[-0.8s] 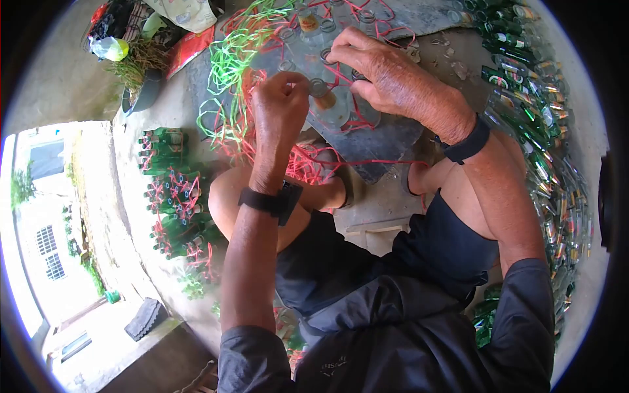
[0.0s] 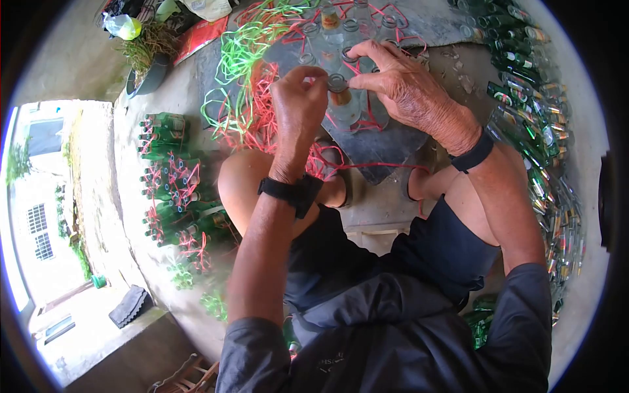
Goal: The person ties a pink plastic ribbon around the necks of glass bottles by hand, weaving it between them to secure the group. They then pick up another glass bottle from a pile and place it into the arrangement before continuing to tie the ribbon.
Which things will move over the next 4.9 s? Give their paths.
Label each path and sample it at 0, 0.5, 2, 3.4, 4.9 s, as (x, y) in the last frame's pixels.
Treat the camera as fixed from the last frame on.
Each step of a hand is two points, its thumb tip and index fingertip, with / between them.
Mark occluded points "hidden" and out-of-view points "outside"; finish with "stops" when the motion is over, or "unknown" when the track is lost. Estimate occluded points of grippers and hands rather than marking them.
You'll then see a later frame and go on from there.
pink plastic ribbon: (354, 69) (351, 68) (330, 85) (333, 76) (340, 68)
left hand: (324, 79)/(322, 75) (321, 86)/(322, 88) (326, 83)/(329, 81) (330, 74)/(335, 87) (327, 71)/(342, 85)
right hand: (381, 83)/(362, 84) (380, 83)/(358, 84) (354, 63)/(340, 58) (349, 65)/(336, 67) (358, 48)/(362, 42)

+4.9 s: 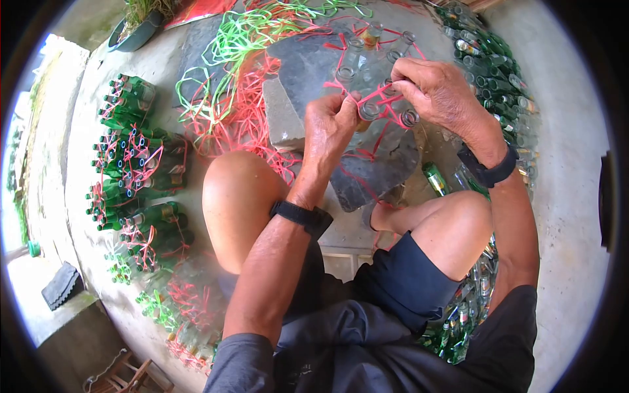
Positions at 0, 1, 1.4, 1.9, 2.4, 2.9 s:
pink plastic ribbon: (371, 95) (369, 94) (366, 97) (361, 100) stops
left hand: (356, 93)/(363, 112) (351, 101)/(356, 112) (345, 107)/(341, 113) (338, 108)/(334, 110) (339, 101)/(337, 102) (340, 97)/(337, 99)
right hand: (402, 86)/(406, 81) (399, 76)/(392, 72) (402, 83)/(393, 79) (398, 124)/(404, 112) stops

